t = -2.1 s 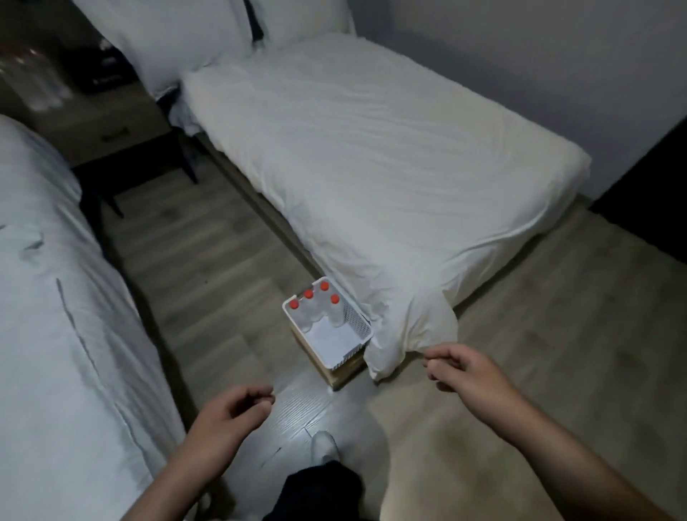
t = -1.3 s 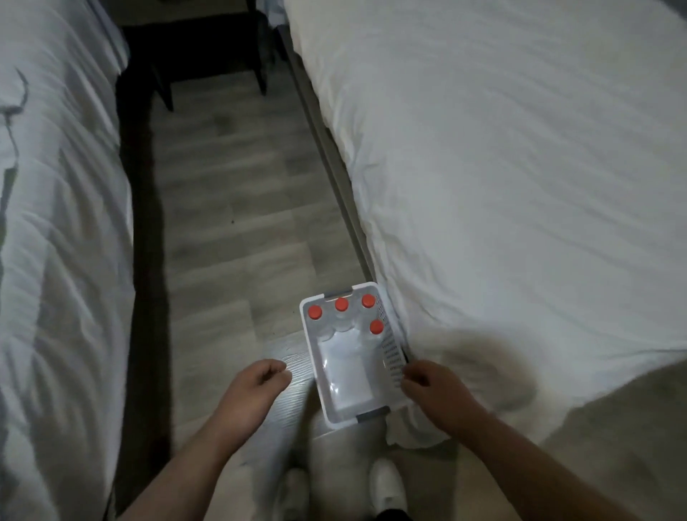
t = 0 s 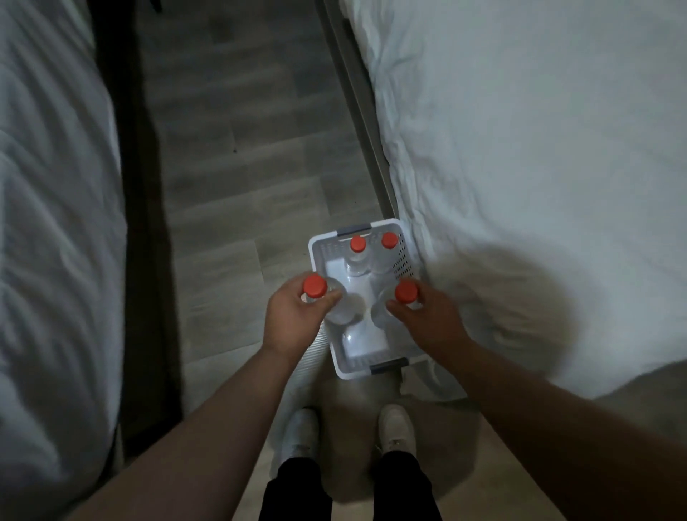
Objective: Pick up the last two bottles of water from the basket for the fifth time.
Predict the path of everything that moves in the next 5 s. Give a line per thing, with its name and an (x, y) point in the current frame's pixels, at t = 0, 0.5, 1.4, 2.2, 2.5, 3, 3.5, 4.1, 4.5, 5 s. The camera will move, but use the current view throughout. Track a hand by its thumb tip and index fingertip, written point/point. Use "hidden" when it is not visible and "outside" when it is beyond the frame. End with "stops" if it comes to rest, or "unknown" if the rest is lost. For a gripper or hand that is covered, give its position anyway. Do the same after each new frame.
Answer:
clear water bottle with red cap: (332, 302) (195, 477) hidden hidden hidden hidden outside outside outside outside
clear water bottle with red cap: (392, 306) (502, 369) hidden hidden hidden hidden outside outside outside outside
left hand: (337, 295)/(330, 283) (181, 392)/(134, 384) unknown
right hand: (387, 304)/(391, 286) (546, 324)/(547, 289) unknown

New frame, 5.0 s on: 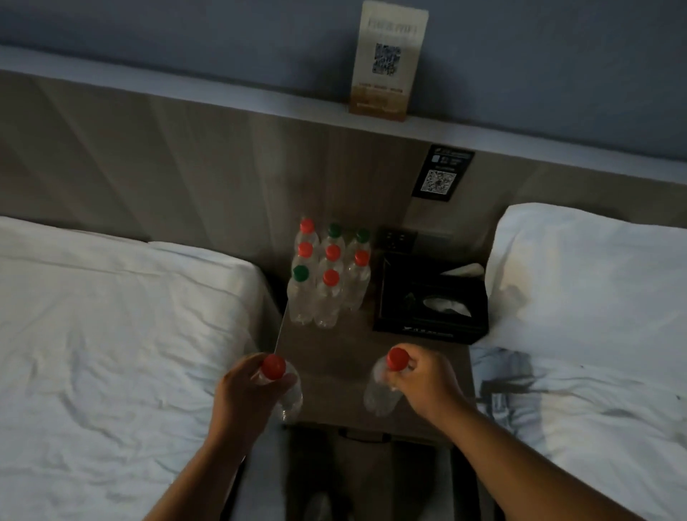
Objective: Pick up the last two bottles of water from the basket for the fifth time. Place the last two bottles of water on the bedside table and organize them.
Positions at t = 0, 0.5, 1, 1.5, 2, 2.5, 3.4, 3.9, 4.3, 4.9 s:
clear water bottle with red cap: (282, 389) (290, 329) (290, 330) (293, 319) stops
clear water bottle with red cap: (384, 385) (356, 308) (356, 310) (355, 300) (356, 299) (363, 299) (363, 299) hidden hidden hidden
left hand: (296, 380)/(287, 361) (301, 326)/(291, 313) (313, 341)/(294, 319) (313, 328)/(301, 316) (315, 329)/(304, 315) (321, 383)/(318, 379) (601, 372)/(596, 364) outside unknown
right hand: (379, 376)/(384, 358) (354, 310)/(358, 305) (345, 326)/(358, 303) (345, 314)/(356, 291) (344, 316)/(358, 290) (403, 369)/(404, 364) outside outside unknown

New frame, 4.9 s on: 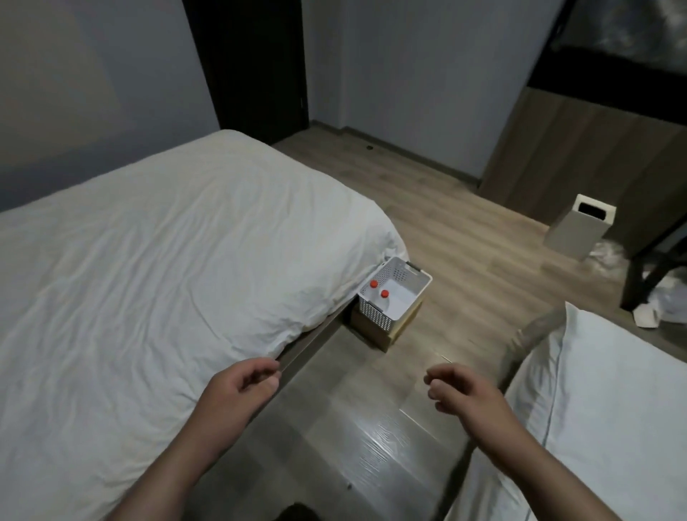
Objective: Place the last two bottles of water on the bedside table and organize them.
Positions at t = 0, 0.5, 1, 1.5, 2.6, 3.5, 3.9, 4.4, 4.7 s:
left hand: (285, 381)/(286, 370) (312, 269)/(315, 263) (417, 210)/(417, 210) (474, 187)/(476, 190) (449, 146)/(447, 146) (494, 188)/(491, 189) (507, 220)/(506, 219) (419, 263)/(414, 265) (393, 283)/(385, 284)
right hand: (430, 385)/(425, 378) (419, 266)/(414, 258) (502, 261)/(499, 256) (550, 233)/(547, 229) (509, 144)/(507, 144) (478, 144)/(477, 145) (468, 170)/(469, 171) (412, 249)/(399, 251) (387, 279)/(382, 278)

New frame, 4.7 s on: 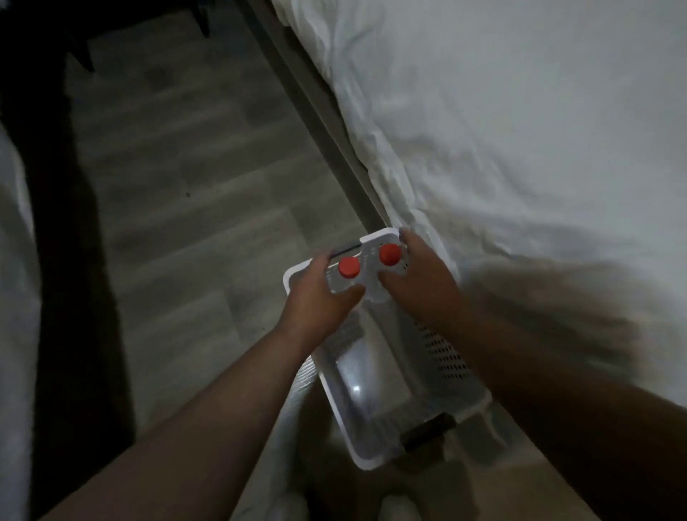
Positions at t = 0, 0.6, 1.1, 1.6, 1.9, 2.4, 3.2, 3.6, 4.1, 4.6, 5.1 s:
clear water bottle with red cap: (348, 281) (348, 299) outside hidden hidden hidden hidden outside outside outside outside
clear water bottle with red cap: (384, 270) (400, 287) hidden hidden hidden hidden hidden outside outside outside outside
left hand: (363, 290)/(359, 252) (370, 305)/(361, 285) unknown
right hand: (373, 266)/(376, 248) (386, 297)/(388, 279) unknown

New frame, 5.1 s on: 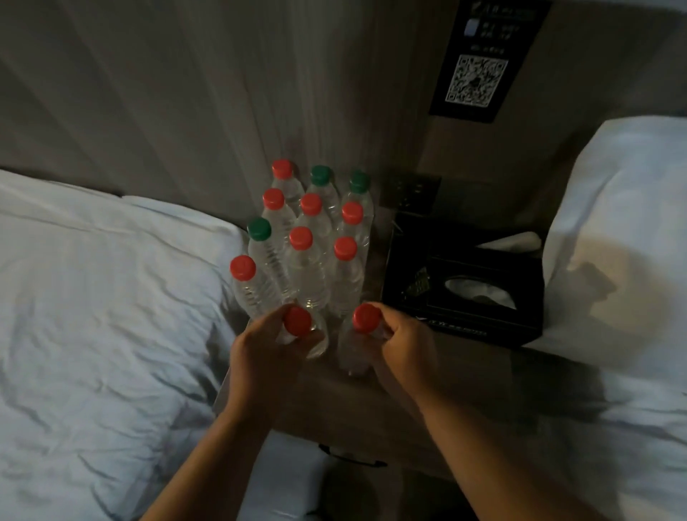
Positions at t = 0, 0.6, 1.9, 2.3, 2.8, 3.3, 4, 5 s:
clear water bottle with red cap: (306, 333) (300, 310) stops
clear water bottle with red cap: (360, 342) (354, 329) (338, 314) stops
left hand: (321, 333)/(311, 310) (282, 348)/(241, 296) (234, 260)/(284, 266) (274, 336)/(251, 297) (313, 333)/(262, 296) (240, 257)/(281, 257) (259, 183)/(295, 199) (283, 315)/(261, 266)
right hand: (347, 333)/(354, 307) (329, 355)/(349, 318) (364, 270)/(336, 273) (361, 295)/(344, 284) (359, 307)/(345, 297) (373, 273)/(341, 272) (368, 197)/(346, 212) (305, 328)/(333, 288)

